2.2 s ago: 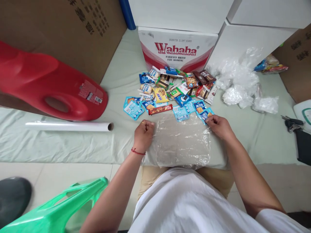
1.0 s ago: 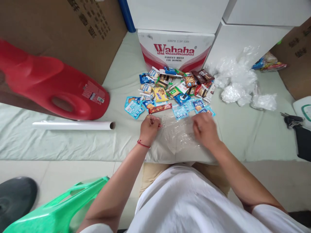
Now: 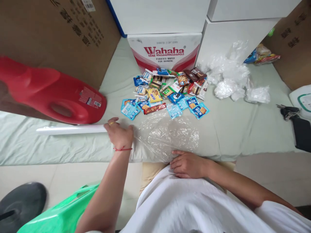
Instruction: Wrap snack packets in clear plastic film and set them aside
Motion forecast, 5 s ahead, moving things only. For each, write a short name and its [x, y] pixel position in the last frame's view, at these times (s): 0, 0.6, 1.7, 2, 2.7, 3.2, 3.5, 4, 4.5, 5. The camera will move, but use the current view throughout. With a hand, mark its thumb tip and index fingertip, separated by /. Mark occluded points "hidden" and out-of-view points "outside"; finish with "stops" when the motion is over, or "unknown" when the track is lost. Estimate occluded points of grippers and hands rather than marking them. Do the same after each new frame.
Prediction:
clear plastic film sheet: [166, 136] [172, 137] [173, 136] [169, 136] stops
left hand: [133, 125]/[125, 118] [166, 130]/[167, 121] [165, 131]/[164, 121] [160, 127]/[157, 117] [160, 131]/[156, 121] [160, 131]/[157, 122] [157, 132]/[158, 123] [155, 130]/[155, 120] stops
right hand: [175, 177]/[174, 177] [201, 154]/[202, 157] [190, 107]/[194, 105] [203, 118]/[202, 123] [205, 161]/[198, 152] [179, 119]/[180, 116] [187, 115]/[192, 114] [188, 78]/[193, 77] [196, 73]/[203, 74] [192, 77]/[200, 72]

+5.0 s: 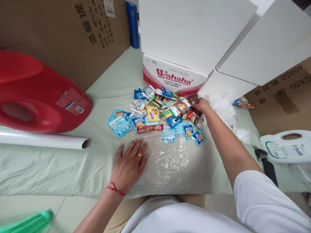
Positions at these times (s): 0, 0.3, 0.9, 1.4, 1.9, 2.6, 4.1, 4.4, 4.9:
dark brown snack packet: [193, 100] [193, 101] [196, 100] [163, 163] [158, 159] [161, 157] [156, 161] stops
left hand: [146, 156]/[148, 144] [146, 156]/[148, 144] [146, 156]/[147, 144] [145, 154]/[148, 142] [143, 153]/[147, 142] [142, 153]/[147, 142] [137, 148]/[143, 138] [136, 179]/[143, 169] [119, 187]/[123, 189]
right hand: [191, 105]/[198, 102] [190, 106]/[198, 101] [193, 106]/[197, 102] [165, 172]/[158, 154] [159, 166]/[159, 153] [164, 163]/[161, 153] [172, 204]/[169, 183] [179, 190]/[174, 184] [182, 172]/[178, 172]

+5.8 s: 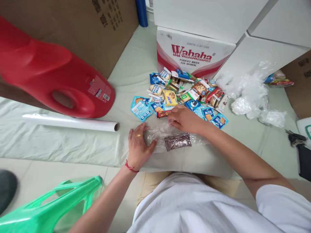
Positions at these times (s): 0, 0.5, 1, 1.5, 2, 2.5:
clear plastic film sheet: [175, 139] [175, 144] [181, 144] [185, 142] [188, 142] [178, 136]
dark brown snack packet: [178, 142] [178, 140] [178, 141] [180, 140] [180, 140] [177, 135]
left hand: [155, 138]/[146, 123] [149, 141]/[152, 139] [170, 145]/[166, 146] [178, 148]/[181, 135] [178, 147]/[182, 135] [173, 146]/[177, 145]
right hand: [170, 123]/[169, 123] [177, 155]/[166, 151] [174, 161]/[167, 152] [198, 138]/[198, 130] [201, 141]/[202, 144] [175, 143]/[172, 135]

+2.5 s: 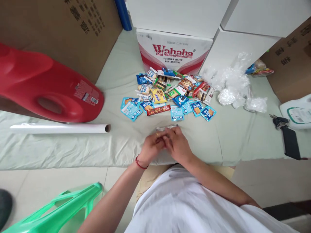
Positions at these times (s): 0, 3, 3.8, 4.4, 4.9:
clear plastic film sheet: [167, 130] [256, 74] stops
dark brown snack packet: [167, 130] [256, 74] stops
clear plastic film sheet: hidden [229, 91] [241, 83] [200, 123] [197, 123]
left hand: [164, 140]/[168, 139] [157, 146]/[157, 145] [156, 145]/[157, 143] [185, 121]/[182, 116] [186, 127]/[180, 127]
right hand: [165, 137]/[163, 130] [232, 95]/[230, 96] [257, 85]/[257, 88] [211, 123]/[209, 127] [216, 122]/[214, 125]

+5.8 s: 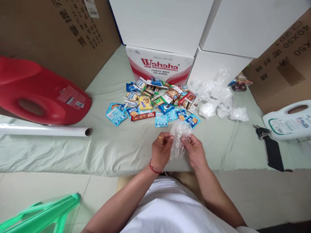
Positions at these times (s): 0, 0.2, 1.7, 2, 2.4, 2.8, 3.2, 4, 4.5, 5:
clear plastic film sheet: [179, 138] [177, 140] [167, 141] [174, 146] [181, 148] [182, 150] [179, 150] [177, 148] stops
left hand: [173, 135]/[171, 137] [166, 130]/[163, 135] [154, 128]/[161, 136] [160, 131]/[166, 139] [182, 147]/[175, 140] [156, 130]/[154, 136] [156, 130]/[155, 137] [148, 128]/[152, 132] [141, 134]/[147, 138] [162, 159]/[156, 146]
right hand: [183, 137]/[184, 136] [187, 135]/[190, 139] [192, 139]/[190, 137] [195, 135]/[190, 136] [189, 140]/[188, 140] [206, 136]/[205, 136] [201, 141]/[199, 139] [159, 157]/[155, 154] [163, 156]/[158, 156] [162, 159]/[159, 151]

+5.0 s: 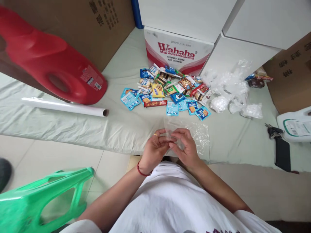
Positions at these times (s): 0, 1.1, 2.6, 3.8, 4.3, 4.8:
clear plastic film sheet: [187, 137] [175, 133] [184, 137] [178, 134] stops
left hand: [175, 143]/[168, 132] [163, 145]/[162, 128] [171, 137]/[169, 125] [159, 129]/[160, 118] [159, 129]/[159, 119] unknown
right hand: [174, 144]/[172, 136] [176, 109]/[175, 112] [207, 109]/[206, 108] [208, 95]/[213, 95] [205, 94]/[196, 87] [205, 84]/[206, 84]

